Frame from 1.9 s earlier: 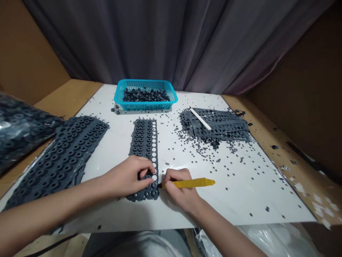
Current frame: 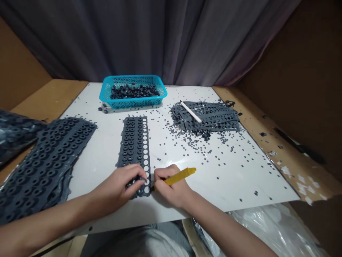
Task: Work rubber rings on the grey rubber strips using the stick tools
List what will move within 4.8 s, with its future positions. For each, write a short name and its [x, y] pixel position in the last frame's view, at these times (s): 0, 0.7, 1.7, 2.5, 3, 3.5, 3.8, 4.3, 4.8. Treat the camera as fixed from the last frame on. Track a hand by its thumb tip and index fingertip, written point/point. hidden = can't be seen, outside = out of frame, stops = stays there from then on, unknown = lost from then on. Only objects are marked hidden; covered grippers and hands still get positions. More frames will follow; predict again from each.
yellow stick tool: [175, 178] [178, 175] [177, 173] [174, 189] [168, 184] [170, 185] stops
handful of dark rubber rings: [134, 182] [131, 163] hidden hidden hidden hidden hidden hidden hidden
left hand: [142, 177]/[144, 182] [135, 152]/[144, 155] [120, 72]/[126, 81] [136, 190]/[137, 187] [141, 195]/[142, 192] [141, 189]/[140, 190] [140, 189]/[139, 193] [141, 190]/[143, 194] [130, 182]/[136, 180]
right hand: [159, 181]/[165, 189] [158, 177]/[158, 185] [156, 174]/[156, 178] [151, 187]/[157, 192] [149, 191]/[154, 192] [149, 191]/[154, 194] [150, 190]/[155, 192] [149, 192]/[155, 194] [148, 185]/[155, 186]

